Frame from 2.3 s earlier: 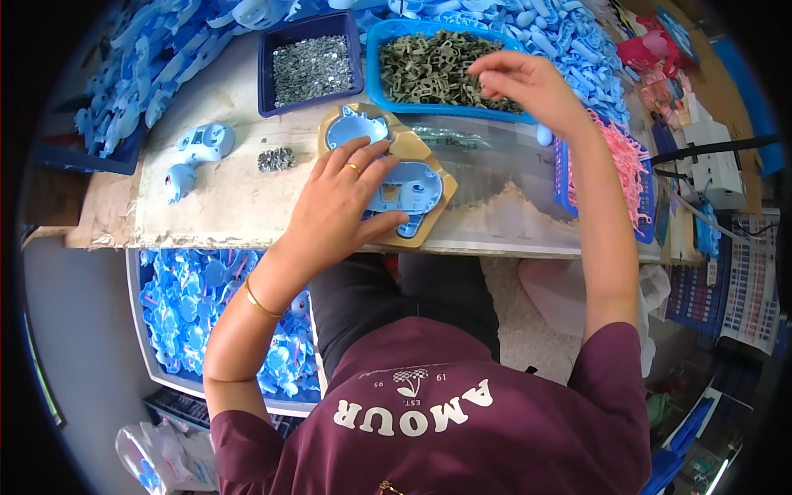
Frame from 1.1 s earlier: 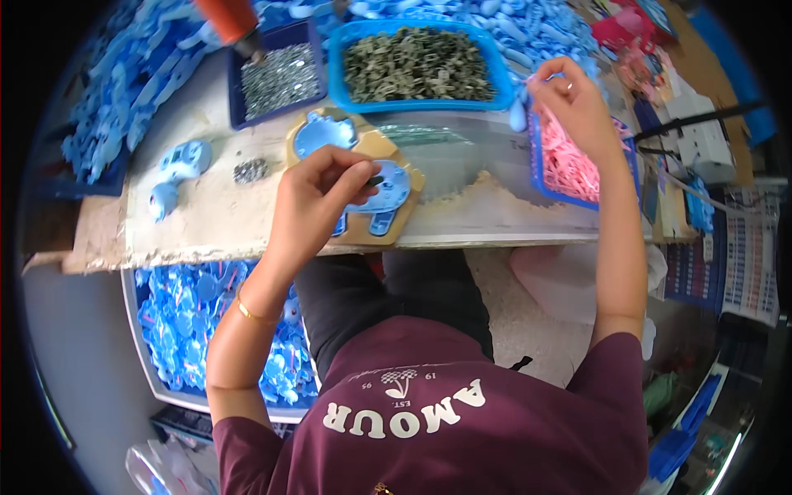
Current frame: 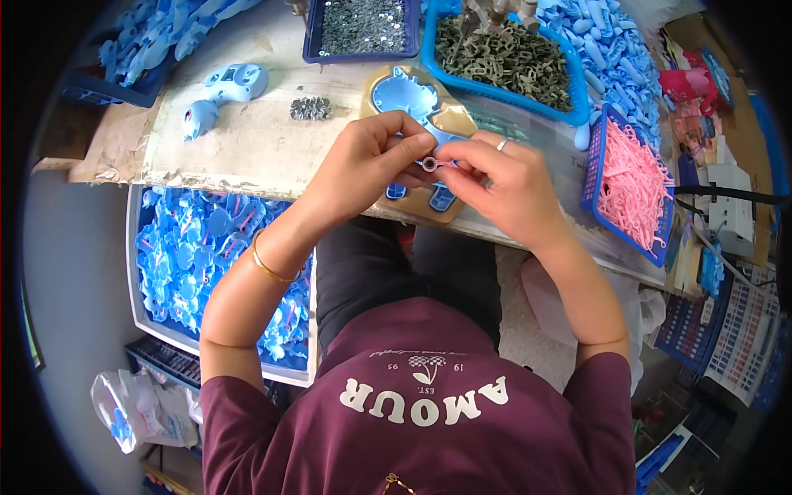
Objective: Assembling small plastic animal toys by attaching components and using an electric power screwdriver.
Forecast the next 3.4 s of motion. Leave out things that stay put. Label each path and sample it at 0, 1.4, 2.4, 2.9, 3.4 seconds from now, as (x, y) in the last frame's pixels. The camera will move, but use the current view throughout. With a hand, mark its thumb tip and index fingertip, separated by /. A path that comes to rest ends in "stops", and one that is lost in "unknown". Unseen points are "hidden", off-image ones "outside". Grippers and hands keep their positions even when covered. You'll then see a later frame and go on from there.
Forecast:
blue animal-shaped toy shell: (418, 111) (425, 138) (425, 146) stops
orange electric screwdriver: hidden hidden outside outside (506, 17)
pink plastic lever: (441, 163) (427, 151) (432, 155) stops
small olive plastic link: (422, 158) hidden (389, 141) (389, 141) hidden
left hand: (427, 135)/(430, 146) (398, 177)/(403, 152) (398, 46)/(377, 37) (415, 122)/(407, 104) (440, 150)/(427, 139)
right hand: (445, 173)/(443, 155) (453, 163)/(459, 157) outside outside (417, 7)/outside

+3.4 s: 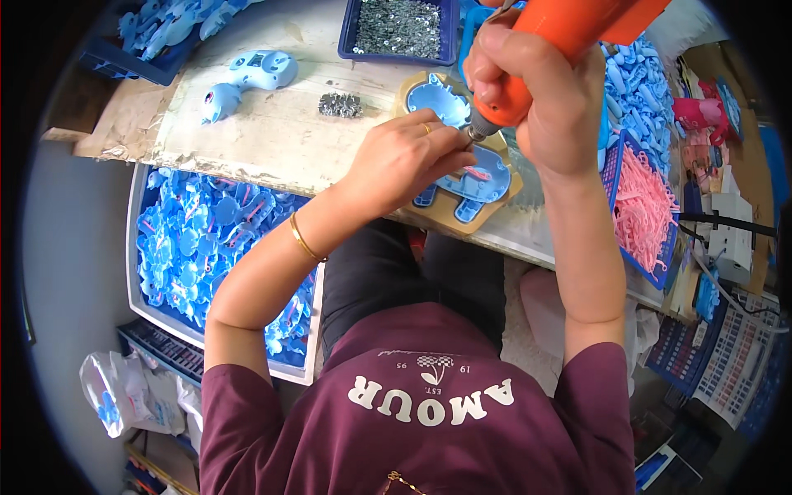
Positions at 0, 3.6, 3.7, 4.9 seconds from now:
blue animal-shaped toy shell: (468, 163) (401, 190) (366, 201) hidden
orange electric screwdriver: (554, 43) outside stops
pink plastic lever: (475, 173) (402, 198) (368, 210) hidden
left hand: (470, 161)/(458, 149) (354, 217)/(354, 202) (317, 232)/(314, 218) (519, 227)/(561, 205)
right hand: (490, 25)/outside (682, 8)/outside (676, 29)/(652, 15) (574, 204)/(556, 160)

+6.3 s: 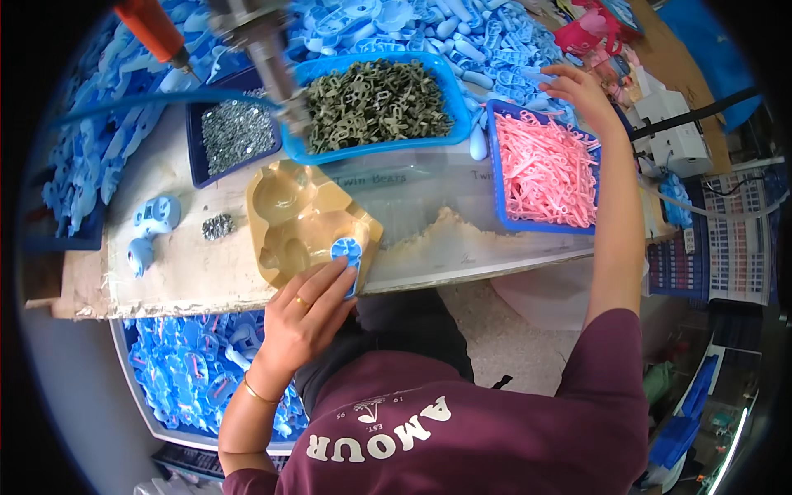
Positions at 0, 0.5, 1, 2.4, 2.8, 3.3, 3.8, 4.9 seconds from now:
blue animal-shaped toy shell: (151, 226) (151, 226) (151, 226) (313, 217) (311, 221) (315, 223) (318, 221) (315, 214)
blue toy leg piece: (346, 257) (344, 244) (303, 273) stops
blue toy leg piece: hidden (361, 219) (345, 260) (346, 272) stops
left hand: (346, 299)/(351, 269) (354, 290)/(353, 260) (164, 252)/(136, 237) (327, 265)/(287, 206) (332, 269)/(293, 208) (336, 257)/(311, 205) (334, 255)/(314, 205) (345, 244)/(323, 195)
right hand: (552, 81)/(541, 72) (380, 244)/(359, 221) (325, 280)/(307, 261) (363, 245)/(343, 192) (361, 255)/(343, 200) (359, 254)/(344, 208) (361, 253)/(348, 208) (375, 170)/(369, 164)

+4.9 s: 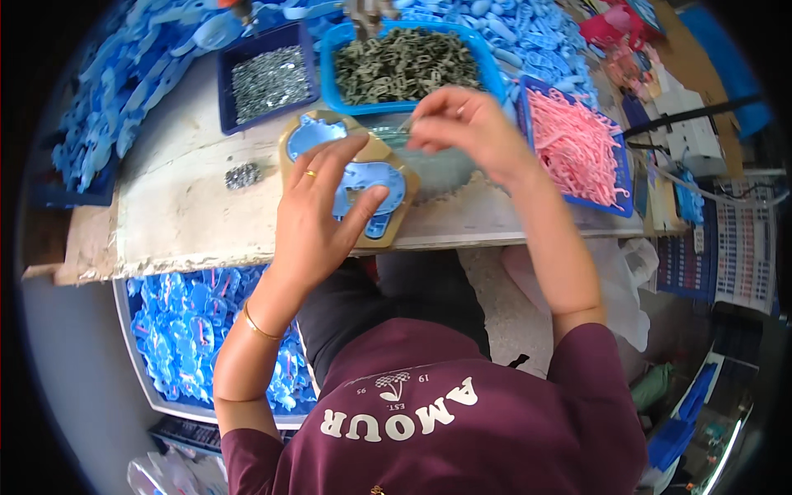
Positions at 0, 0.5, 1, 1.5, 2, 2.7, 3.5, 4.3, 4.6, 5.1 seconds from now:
blue animal-shaped toy shell: (349, 171) (349, 171) (349, 171) (349, 171) (349, 171) (349, 171) (349, 171) (341, 174) (341, 169) (309, 185)
pink plastic lever: hidden hidden hidden (395, 187) (388, 190) (377, 190) (341, 186) (357, 186) (357, 183) (338, 193)
small olive plastic link: (405, 126) (367, 183) (365, 188) (362, 192) (355, 199) (341, 203) (314, 190) hidden hidden hidden
left hand: (383, 194)/(364, 143) (349, 185)/(354, 172) (343, 179)/(346, 175) (365, 167)/(364, 178) (359, 177)/(362, 184) (344, 178)/(344, 187) (259, 151)/(271, 143) (337, 216)/(335, 192) (339, 214)/(334, 192) (326, 197)/(321, 178)
right hand: (417, 123)/(410, 118) (571, 132)/(571, 124) (592, 137)/(594, 131) (422, 196)/(412, 184) (408, 198)/(402, 191) (395, 201)/(387, 191) (345, 189)/(347, 180) (378, 186)/(377, 178) (385, 186)/(388, 182) (275, 107)/(280, 75)

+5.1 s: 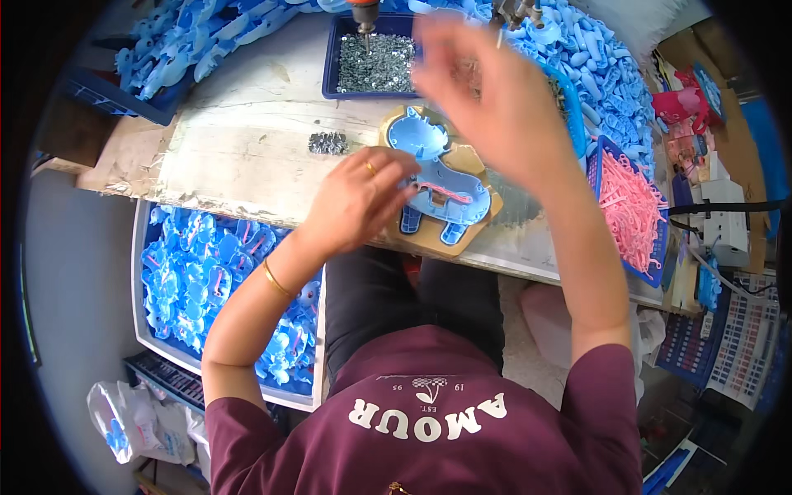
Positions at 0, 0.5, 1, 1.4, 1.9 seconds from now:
orange electric screwdriver: (364, 9) (355, 36) (435, 36) (449, 40) (492, 101)
left hand: (406, 189)/(406, 170) (358, 77)/(353, 69) (376, 79)/(373, 68) (378, 67)/(373, 64) (453, 186)/(450, 171)
right hand: (411, 88)/(421, 60) outside outside outside (455, 34)/(448, 24)

